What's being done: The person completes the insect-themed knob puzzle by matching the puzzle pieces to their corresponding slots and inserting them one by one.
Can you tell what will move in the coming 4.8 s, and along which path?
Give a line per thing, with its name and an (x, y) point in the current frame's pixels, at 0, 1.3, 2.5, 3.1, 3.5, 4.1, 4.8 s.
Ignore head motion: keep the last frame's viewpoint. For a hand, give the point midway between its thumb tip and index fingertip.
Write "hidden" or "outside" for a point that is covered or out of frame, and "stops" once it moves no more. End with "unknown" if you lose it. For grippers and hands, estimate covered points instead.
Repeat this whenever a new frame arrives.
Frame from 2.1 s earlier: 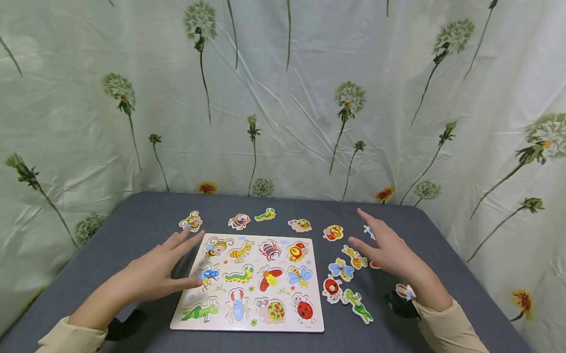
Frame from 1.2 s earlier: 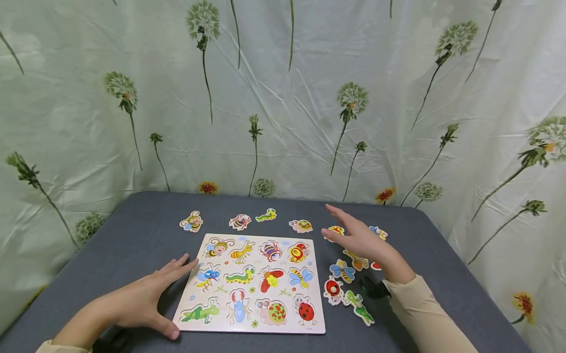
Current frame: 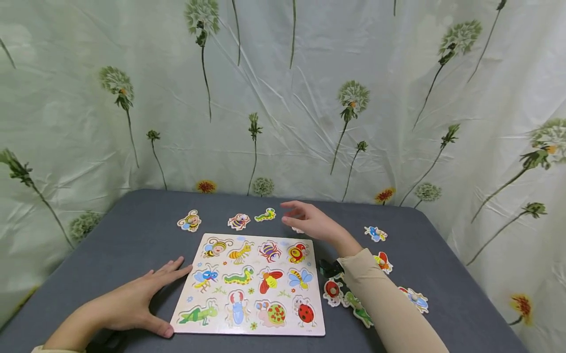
right hand: (278, 214) (228, 218) (188, 221) (184, 221) (184, 222) (185, 223) (191, 220)

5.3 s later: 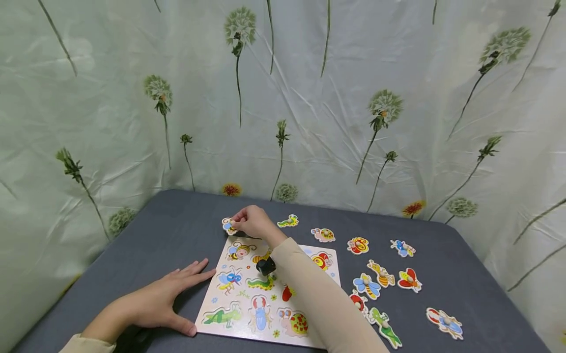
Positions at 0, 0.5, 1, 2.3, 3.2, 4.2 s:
bee puzzle piece with blue wings: (230, 226) (235, 231) (237, 241) (236, 251) stops
right hand: (228, 226) (233, 233) (235, 242) (233, 254) (242, 253) (289, 253)

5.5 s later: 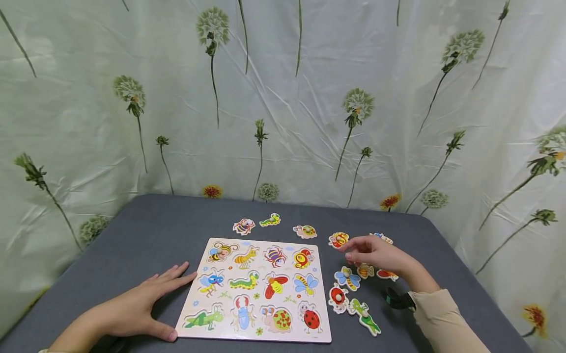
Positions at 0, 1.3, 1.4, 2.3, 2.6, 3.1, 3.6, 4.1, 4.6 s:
yellow striped ant puzzle piece: (364, 270) (364, 270) (364, 270) (359, 264) (358, 262) (356, 260) (350, 256) (340, 253) (320, 248)
right hand: (341, 257) (360, 267) (360, 268) (358, 267) (357, 266) (355, 263) (349, 258) (337, 253) (318, 247)

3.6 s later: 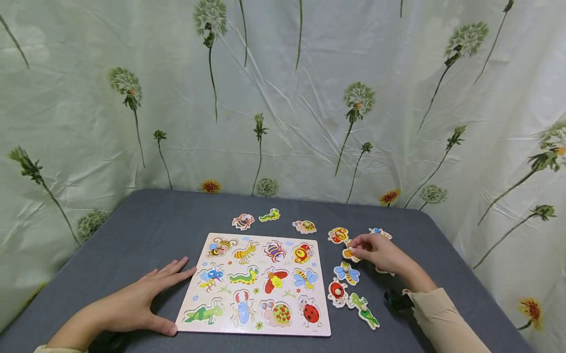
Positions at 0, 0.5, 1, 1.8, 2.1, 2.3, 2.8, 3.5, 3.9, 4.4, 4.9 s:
yellow striped ant puzzle piece: (350, 252) (340, 249) (321, 244) (287, 242) (276, 240) (270, 241) (255, 245) (242, 254) stops
right hand: (348, 253) (337, 249) (317, 243) (285, 241) (274, 240) (268, 241) (253, 245) (240, 253) stops

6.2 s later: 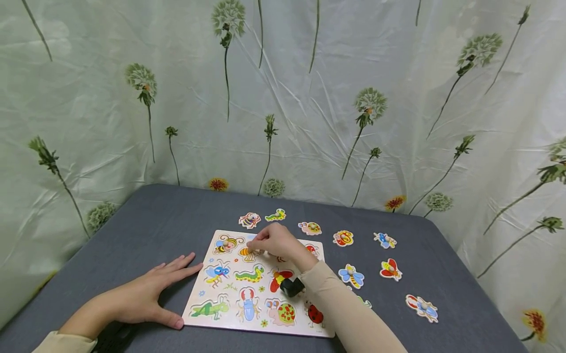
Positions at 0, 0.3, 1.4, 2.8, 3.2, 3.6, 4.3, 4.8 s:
purple and red spider puzzle piece: (249, 220) (249, 220) (249, 220) (248, 225) (249, 225) (249, 225) (252, 224) (261, 225)
right hand: (247, 249) (251, 235) (249, 220) (246, 225) (247, 225) (246, 224) (250, 225) (258, 226)

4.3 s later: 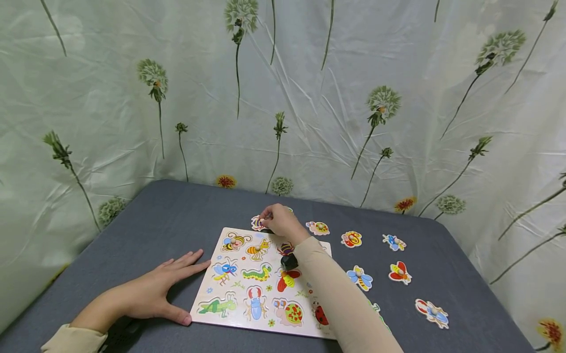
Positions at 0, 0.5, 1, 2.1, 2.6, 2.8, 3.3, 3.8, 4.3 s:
purple and red spider puzzle piece: (260, 223) (269, 224) (276, 225) (284, 235) (285, 241) (286, 244) (287, 250) stops
right hand: (257, 223) (266, 225) (273, 226) (281, 236) (283, 242) (284, 246) (285, 250) stops

